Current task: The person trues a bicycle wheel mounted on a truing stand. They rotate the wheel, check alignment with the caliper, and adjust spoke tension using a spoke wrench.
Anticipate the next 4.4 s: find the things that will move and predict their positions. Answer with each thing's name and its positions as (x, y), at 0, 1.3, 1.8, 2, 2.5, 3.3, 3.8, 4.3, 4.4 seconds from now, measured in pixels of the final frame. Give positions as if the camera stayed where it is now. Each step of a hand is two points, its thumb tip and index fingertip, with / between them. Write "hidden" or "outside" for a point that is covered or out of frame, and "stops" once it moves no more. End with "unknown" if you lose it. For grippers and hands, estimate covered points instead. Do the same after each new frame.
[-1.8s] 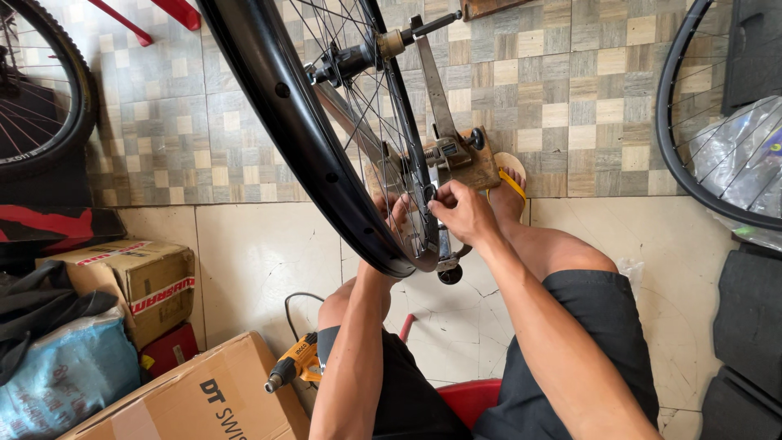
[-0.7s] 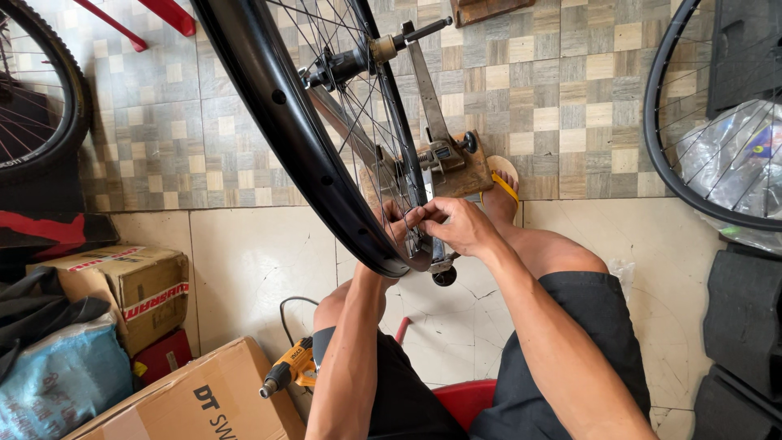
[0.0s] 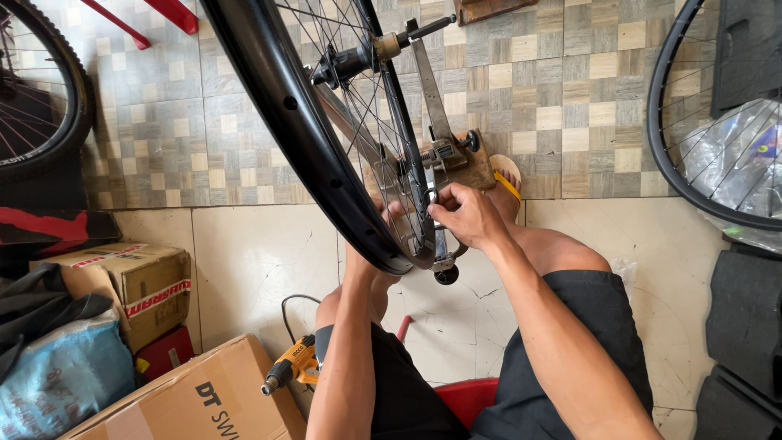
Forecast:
black spoked bicycle wheel without tire: (325, 117) (332, 118) (325, 116) (327, 116) (324, 112) (325, 112) (346, 113) (383, 136) (382, 131)
small black ring-shaped spoke wrench: (430, 199) (422, 208) (420, 212) (422, 212) (424, 210) (424, 216) (435, 197) (492, 223) (501, 235)
left hand: (402, 205)/(392, 222) (415, 197)/(410, 201) (419, 201)/(403, 216) (421, 200)/(399, 218) (417, 197)/(412, 196) (424, 204)/(406, 221) (380, 200)/(383, 201) (394, 199)/(377, 177) (390, 187)/(373, 168)
right hand: (431, 208)/(438, 206) (424, 215)/(431, 214) (423, 217)/(421, 211) (425, 216)/(423, 209) (424, 216)/(430, 217) (425, 220)/(420, 216) (437, 205)/(442, 202) (498, 234)/(505, 224) (506, 247)/(513, 235)

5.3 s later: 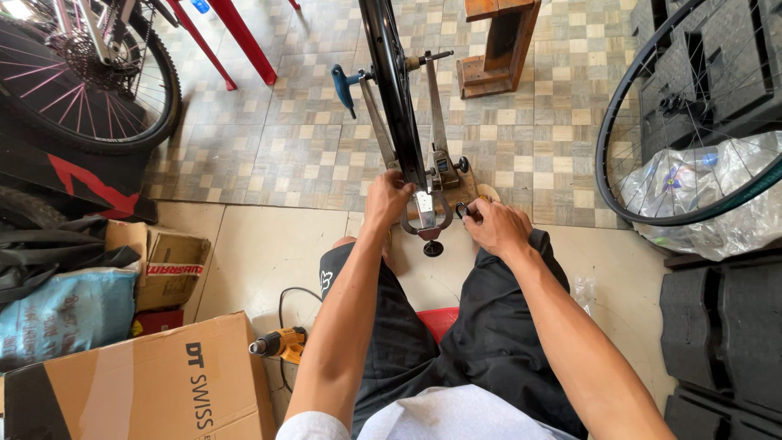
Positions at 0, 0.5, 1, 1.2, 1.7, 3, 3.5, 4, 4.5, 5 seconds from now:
black spoked bicycle wheel without tire: (395, 86) (395, 89) (396, 88) (394, 89) (396, 94) (376, 112) (353, 127) (357, 124) (353, 122) (353, 129)
small black ring-shaped spoke wrench: (463, 211) (462, 210) (464, 208) (463, 209) (462, 210) (433, 181) (420, 189) (417, 186) (411, 188) (423, 193)
left hand: (411, 186)/(402, 177) (410, 185)/(406, 181) (394, 126)/(391, 127) (385, 99)/(380, 99) (394, 131)/(392, 134) (383, 190)/(387, 194) (409, 190)/(408, 194) (413, 190)/(410, 197) (393, 171)/(399, 182) (418, 179)/(416, 185)
right hand: (465, 218)/(472, 212) (464, 219)/(471, 212) (466, 216)/(472, 212) (466, 218)/(472, 213) (466, 218)/(472, 214) (434, 184)/(439, 186) (420, 192)/(427, 196) (417, 187)/(420, 188) (416, 190)/(416, 190) (423, 195)/(429, 198)

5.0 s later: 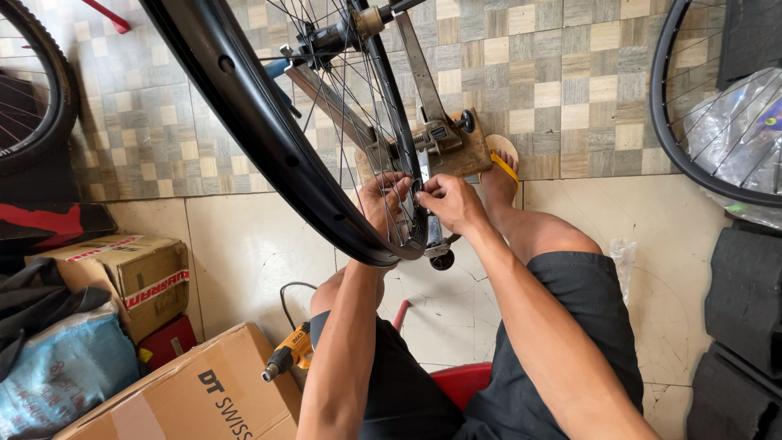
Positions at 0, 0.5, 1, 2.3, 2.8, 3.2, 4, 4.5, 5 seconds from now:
black spoked bicycle wheel without tire: (299, 114) (298, 113) (318, 108) (373, 125) (367, 118) (362, 104) (365, 109) (362, 133) (360, 139)
small black ring-shaped spoke wrench: (417, 189) (420, 195) (420, 181) (493, 232) stops
left hand: (408, 178)/(406, 178) (416, 187)/(401, 201) (378, 178)/(370, 181) (361, 137)/(352, 122) (392, 206)/(387, 190) (405, 208)/(386, 184) (400, 213)/(387, 193) (385, 199)/(373, 186) (386, 205)/(367, 181)
right hand: (418, 196)/(425, 192) (418, 199)/(420, 193) (425, 186)/(429, 181) (498, 247)/(506, 229) stops

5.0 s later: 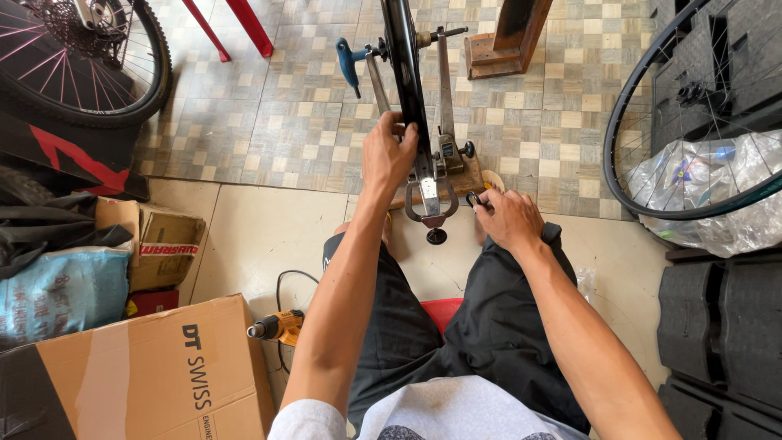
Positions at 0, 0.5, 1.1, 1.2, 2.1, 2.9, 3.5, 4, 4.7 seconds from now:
black spoked bicycle wheel without tire: (407, 78) (409, 77) (409, 75) (409, 76) (407, 79) (407, 84) (405, 81) (371, 106) (359, 107)
small black ring-shaped spoke wrench: (473, 199) (474, 200) (473, 201) (472, 201) (471, 201) (471, 203) (462, 177) (429, 168) (413, 169)
left hand: (412, 125)/(401, 117) (414, 144)/(407, 139) (414, 145)/(407, 142) (414, 143)/(405, 139) (405, 106)/(397, 105) (412, 146)/(406, 145) (394, 157)/(401, 143) (396, 186)/(394, 190) (413, 168)/(412, 172)
right hand: (476, 209)/(483, 203) (476, 210)/(483, 204) (476, 210)/(482, 204) (475, 211)/(482, 205) (475, 210)/(482, 204) (474, 213)/(480, 207) (463, 181)/(469, 179) (431, 169)/(436, 173) (414, 171)/(421, 176)

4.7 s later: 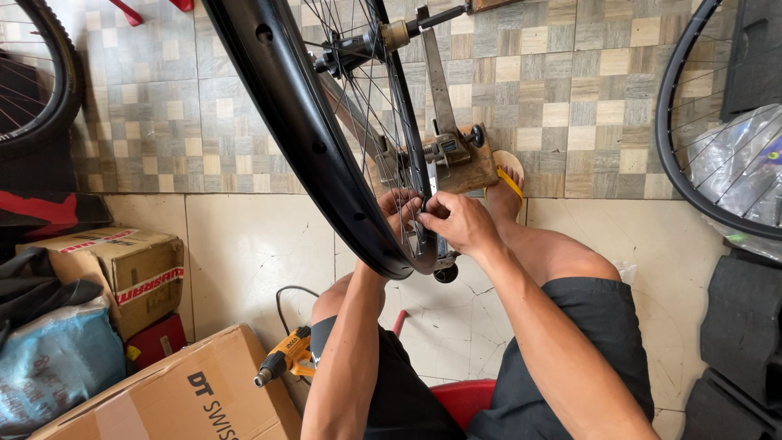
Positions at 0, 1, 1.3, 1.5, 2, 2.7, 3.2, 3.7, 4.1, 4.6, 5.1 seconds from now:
black spoked bicycle wheel without tire: (328, 120) (323, 121) (325, 121) (325, 122) (327, 121) (321, 117) (322, 116) (329, 113) (376, 168) (409, 167) (416, 157)
small black ring-shaped spoke wrench: (418, 209) (423, 214) (427, 200) (426, 203) (418, 219) (420, 217) (418, 212) (425, 196) (462, 189) (516, 241) (519, 247)
left hand: (418, 198)/(417, 196) (426, 199)/(407, 219) (410, 195)/(411, 191) (412, 198)/(410, 197) (413, 200)/(410, 198) (412, 205)/(417, 193) (413, 205)/(418, 192) (376, 197)/(377, 183) (346, 225)/(348, 189) (386, 151)/(366, 124) (393, 145)/(379, 123)
right hand: (420, 218)/(430, 213) (427, 217)/(424, 209) (431, 207)/(437, 204) (428, 209)/(438, 207) (416, 225)/(426, 216) (406, 231)/(427, 211) (413, 217)/(408, 222) (423, 200)/(424, 193) (462, 201)/(467, 189) (516, 251)/(523, 233) (517, 256)/(521, 240)

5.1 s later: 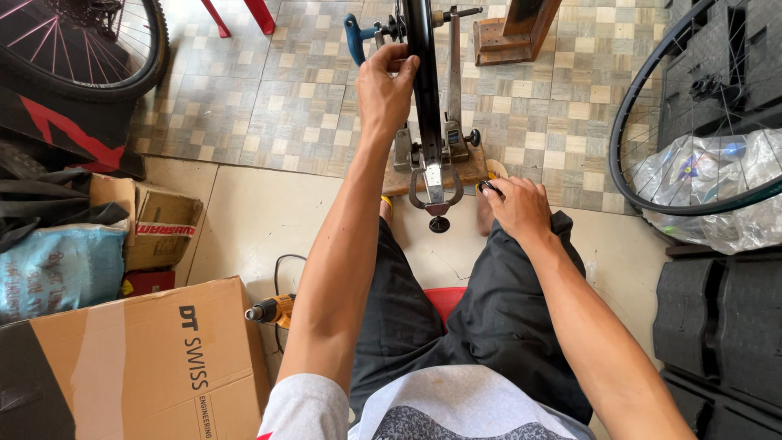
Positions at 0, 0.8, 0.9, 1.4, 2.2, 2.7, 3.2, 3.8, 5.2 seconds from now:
left hand: (413, 59)/(406, 52) (421, 142)/(418, 135) (423, 146)/(419, 138) (428, 92)/(411, 84) (425, 117)/(416, 109) (429, 136)/(420, 126) (419, 108)/(414, 104) (420, 101)/(412, 93) (416, 95)/(409, 90)

